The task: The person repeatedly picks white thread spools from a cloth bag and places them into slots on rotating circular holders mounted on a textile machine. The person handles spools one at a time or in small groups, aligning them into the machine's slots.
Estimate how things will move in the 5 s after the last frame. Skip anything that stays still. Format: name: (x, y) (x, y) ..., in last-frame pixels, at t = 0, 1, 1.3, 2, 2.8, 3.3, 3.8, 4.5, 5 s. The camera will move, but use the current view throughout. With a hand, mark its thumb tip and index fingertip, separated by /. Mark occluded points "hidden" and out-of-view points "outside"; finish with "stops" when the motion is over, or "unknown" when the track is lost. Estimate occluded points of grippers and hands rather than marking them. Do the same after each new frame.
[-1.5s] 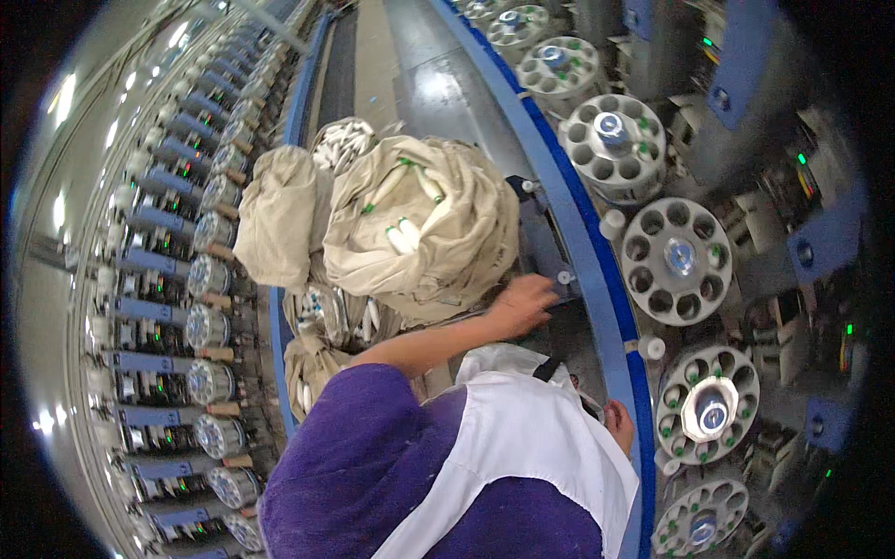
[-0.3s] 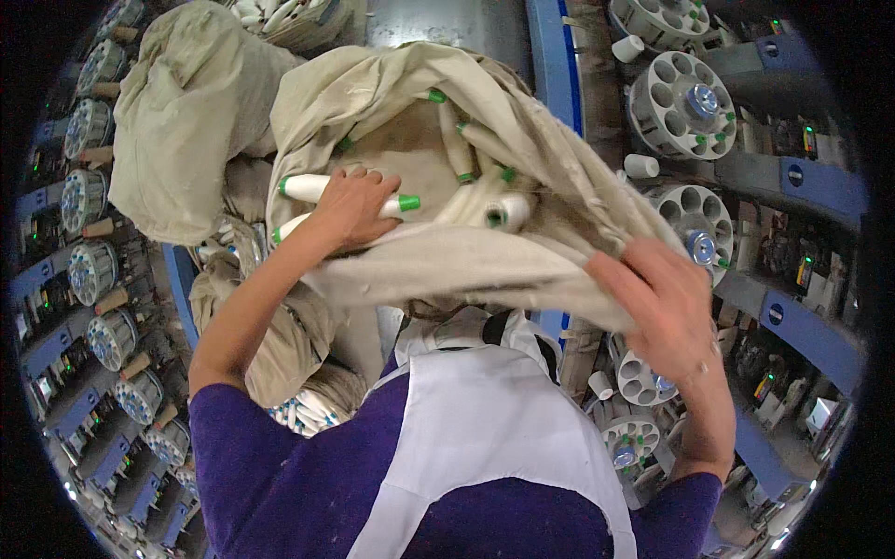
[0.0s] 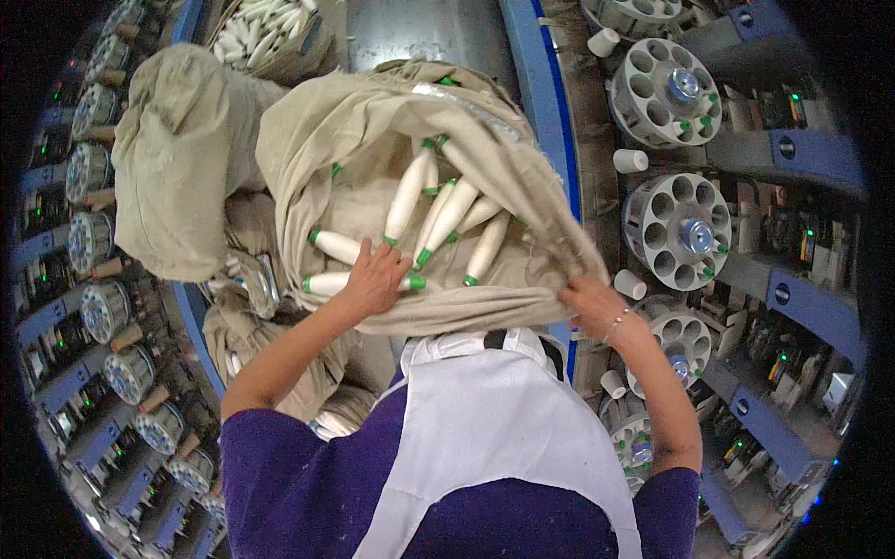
beige cloth bag of green-tipped spools: (427, 210) (699, 485) stops
bunch of white thread spools with green tips: (357, 273) (386, 213) (406, 188) (593, 266) (721, 436) (749, 437) (749, 432) (738, 423) (709, 394)
white thread spool with green tip: (487, 247) (497, 244) (519, 263) (640, 291) (683, 385) stops
left hand: (401, 288)/(408, 258) (401, 177)/(389, 162) (410, 214)/(424, 192) (540, 262)/(554, 240) (738, 407)/(736, 373) (787, 426)/(787, 416) (785, 419)/(785, 408) (773, 406)/(772, 394) (743, 367)/(738, 358)
right hand: (573, 305)/(561, 290) (482, 259)/(485, 245) (528, 258)/(520, 241) (625, 317)/(628, 277) (677, 375)/(690, 380) (719, 422)/(723, 398) (684, 505)/(682, 503) (713, 422)/(724, 410) (664, 460)/(660, 457)

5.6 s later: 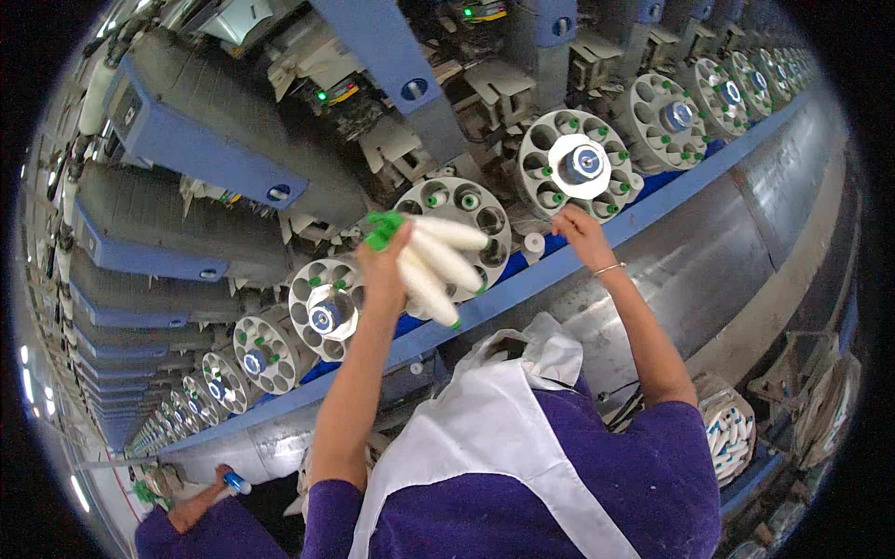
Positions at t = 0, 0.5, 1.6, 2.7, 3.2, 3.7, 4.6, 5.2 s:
bunch of white thread spools with green tips: (427, 260) (428, 268) (439, 271) (430, 291) (394, 302) (400, 309) (436, 288) hidden
left hand: (408, 224)/(405, 223) (402, 227)/(395, 224) (424, 246)/(422, 238) (403, 261)/(411, 262) (335, 263)/(344, 246) (335, 298)/(347, 287) (439, 302)/(421, 285) (389, 464)/(379, 462)
right hand: (552, 219)/(549, 229) (464, 243)/(449, 224) (525, 249)/(529, 252) (499, 243)/(492, 260) (431, 306)/(436, 304) (470, 247)/(470, 267) (408, 161)/(424, 174) (477, 214)/(469, 205)

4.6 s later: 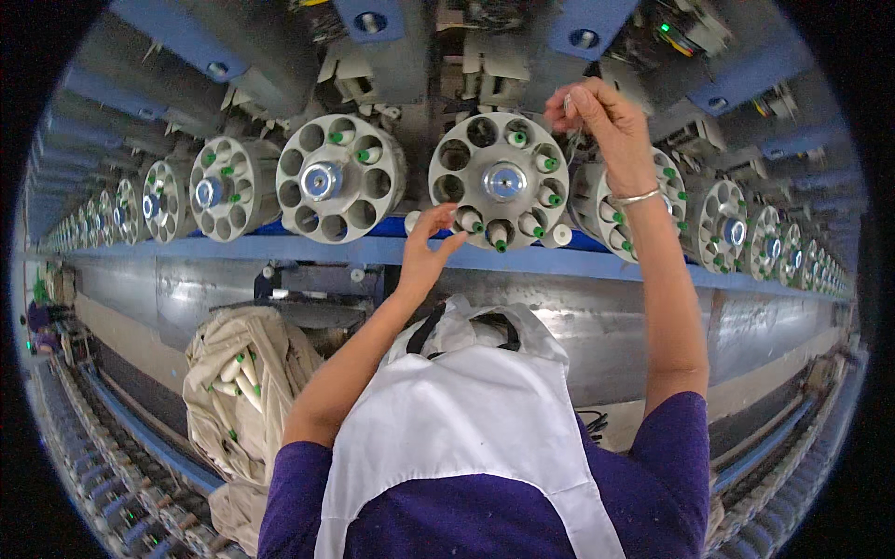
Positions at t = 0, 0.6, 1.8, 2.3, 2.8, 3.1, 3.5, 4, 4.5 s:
beige cloth bag of green-tipped spools: (249, 391) (249, 391) (204, 405) (191, 408) (210, 387) stops
bunch of white thread spools with green tips: hidden (241, 399) (239, 397) (238, 386) (200, 428) (203, 416) (209, 407) (180, 366) (146, 298)
white thread spool with green tip: hidden hidden (185, 386) (185, 386) (210, 369) (182, 370) (221, 364) (170, 329) (271, 251)
left hand: (462, 237)/(452, 209) (303, 373)/(294, 366) (276, 392)/(272, 385) (269, 376)/(267, 365) (229, 418)/(217, 412) (231, 407)/(219, 404) (228, 402)/(221, 399) (161, 364)/(165, 346) (147, 299)/(141, 288)
right hand: (576, 98)/(572, 120) (540, 178)/(534, 164) (245, 299)/(242, 296) (205, 310)/(199, 313) (246, 334)/(247, 338) (232, 354)/(215, 342) (259, 371)/(251, 356) (205, 355)/(199, 334) (335, 254)/(325, 230)

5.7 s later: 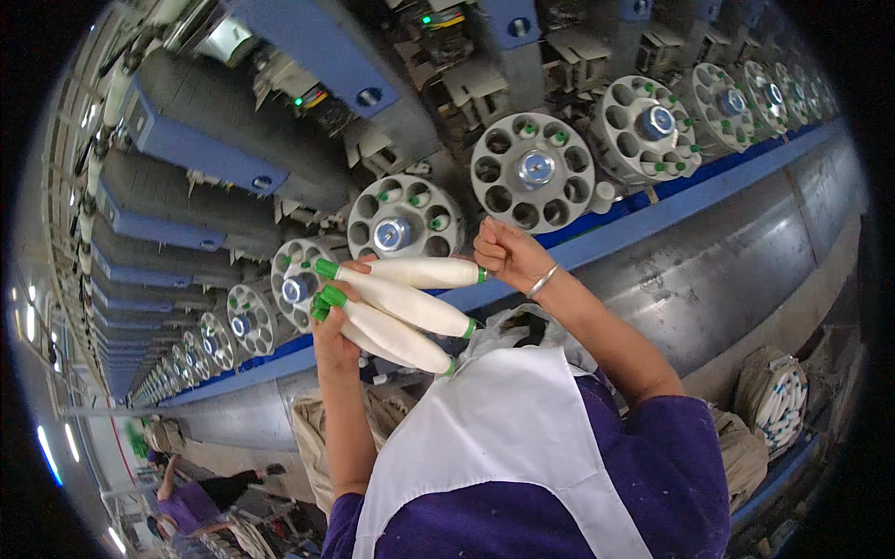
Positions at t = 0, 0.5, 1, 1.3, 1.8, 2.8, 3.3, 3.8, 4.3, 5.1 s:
bunch of white thread spools with green tips: (401, 307) (521, 201) (553, 188) (514, 189) (518, 218) (487, 208) (488, 230) (517, 226) (479, 233) (490, 223)
left hand: (338, 314)/(353, 300) (512, 203)/(505, 192) (548, 163)/(543, 151) (489, 145)/(477, 132) (477, 183)/(471, 180) (437, 170)/(436, 173) (441, 194)/(439, 194) (495, 179)/(496, 179) (422, 200)/(435, 205) (462, 191)/(464, 196)
right hand: (491, 216)/(495, 239) (592, 200)/(592, 198) (589, 151)/(567, 140) (556, 184)/(555, 195) (626, 167)/(621, 182) (568, 206)/(568, 219) (578, 198)/(583, 204) (567, 185)/(549, 186) (529, 225)/(534, 238) (574, 218)/(580, 212)

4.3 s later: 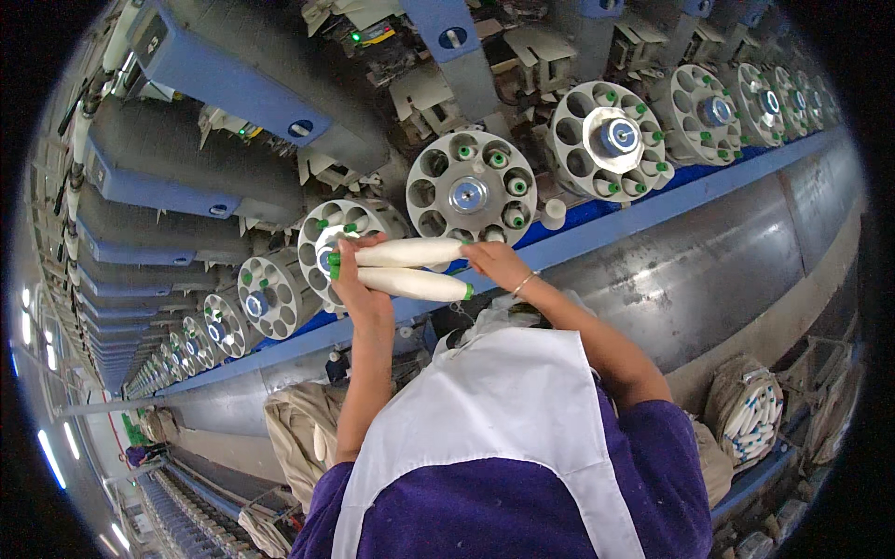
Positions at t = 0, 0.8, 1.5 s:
bunch of white thread spools with green tips: (406, 267) (414, 259) (381, 249)
left hand: (343, 242)/(357, 245) (385, 229)/(390, 230) (311, 228)/(324, 219)
right hand: (461, 254)/(471, 263) (513, 243)/(521, 236) (479, 238)/(477, 251)

